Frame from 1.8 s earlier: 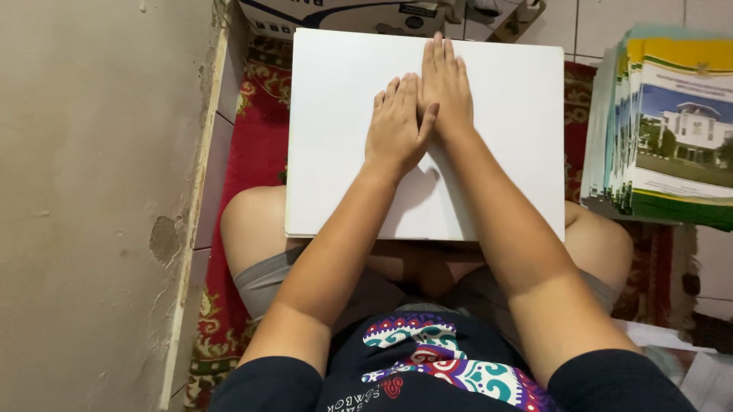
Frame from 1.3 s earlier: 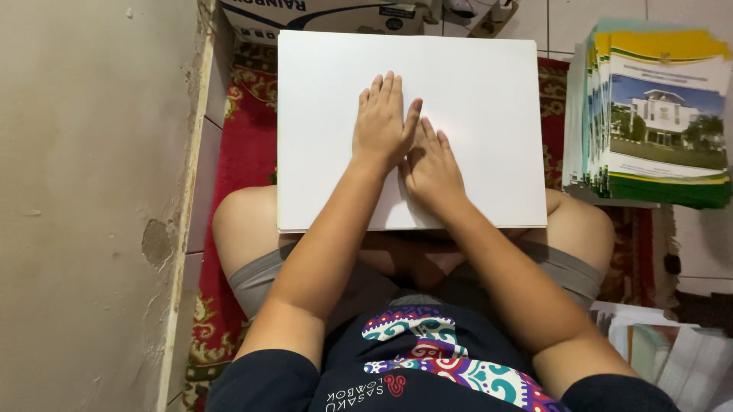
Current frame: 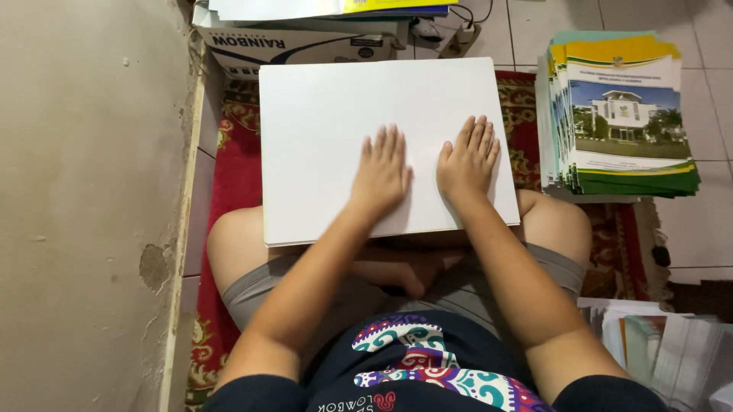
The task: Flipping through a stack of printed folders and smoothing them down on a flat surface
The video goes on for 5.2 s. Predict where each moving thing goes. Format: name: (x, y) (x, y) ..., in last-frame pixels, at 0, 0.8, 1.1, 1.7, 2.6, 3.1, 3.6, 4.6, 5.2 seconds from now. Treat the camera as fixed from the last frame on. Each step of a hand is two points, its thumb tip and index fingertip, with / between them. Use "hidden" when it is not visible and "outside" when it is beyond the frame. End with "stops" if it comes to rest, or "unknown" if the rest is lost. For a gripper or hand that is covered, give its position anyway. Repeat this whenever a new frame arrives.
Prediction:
left hand: (410, 168)/(403, 137) (402, 96)/(383, 68) (421, 199)/(406, 164) (399, 74)/(383, 48) (389, 121)/(378, 93) (378, 130)/(369, 92) (376, 131)/(368, 95) (402, 105)/(390, 78) (391, 124)/(384, 94)
right hand: (447, 145)/(471, 121) (448, 146)/(468, 113) (447, 145)/(467, 113) (447, 144)/(469, 114) (399, 173)/(394, 136) (385, 75)/(399, 46) (465, 145)/(494, 123) (461, 156)/(489, 131) (393, 193)/(401, 153)

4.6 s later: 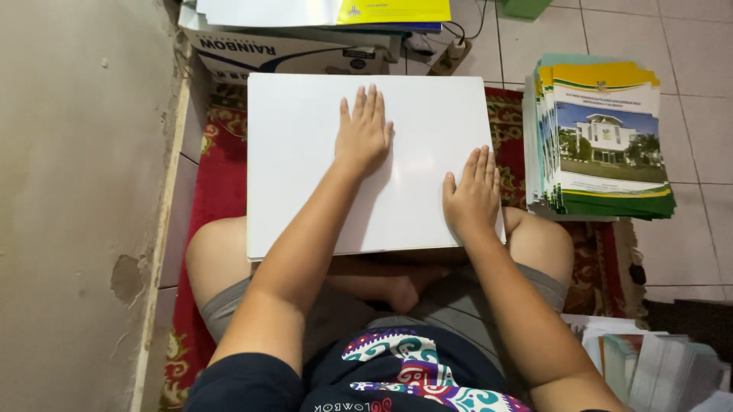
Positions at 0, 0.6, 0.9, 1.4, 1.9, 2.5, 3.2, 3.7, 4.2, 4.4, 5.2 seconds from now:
left hand: (391, 123)/(380, 96) (380, 142)/(373, 111) (384, 139)/(368, 109) (374, 131)/(354, 104) (372, 133)/(359, 108) (369, 143)/(371, 122) (400, 209)/(394, 177) (390, 103)/(371, 75) (409, 192)/(400, 160) (411, 227)/(406, 195) (389, 109)/(373, 80)
right hand: (449, 176)/(477, 152) (381, 211)/(390, 171) (373, 131)/(367, 101) (366, 163)/(374, 122) (367, 195)/(376, 160) (426, 91)/(454, 70) (440, 168)/(464, 140) stops

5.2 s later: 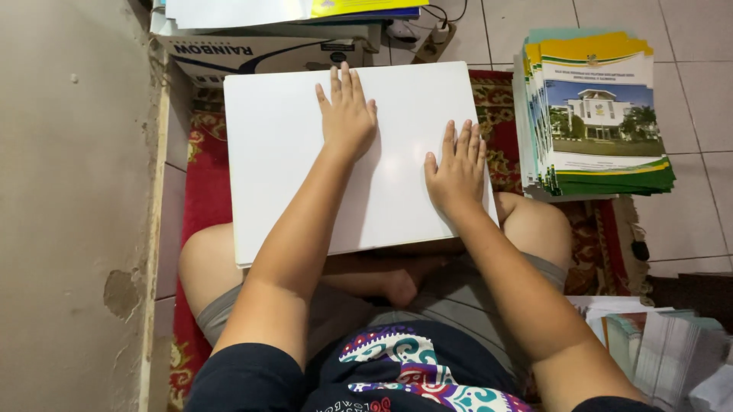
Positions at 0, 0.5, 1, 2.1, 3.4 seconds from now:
left hand: (372, 99)/(353, 70) (352, 159)/(344, 124) (357, 150)/(340, 118) (387, 192)/(377, 158) (366, 163)/(359, 130)
right hand: (430, 155)/(453, 121) (410, 176)/(425, 140) (348, 118)/(347, 87) (418, 154)/(446, 125) (387, 189)/(399, 154)

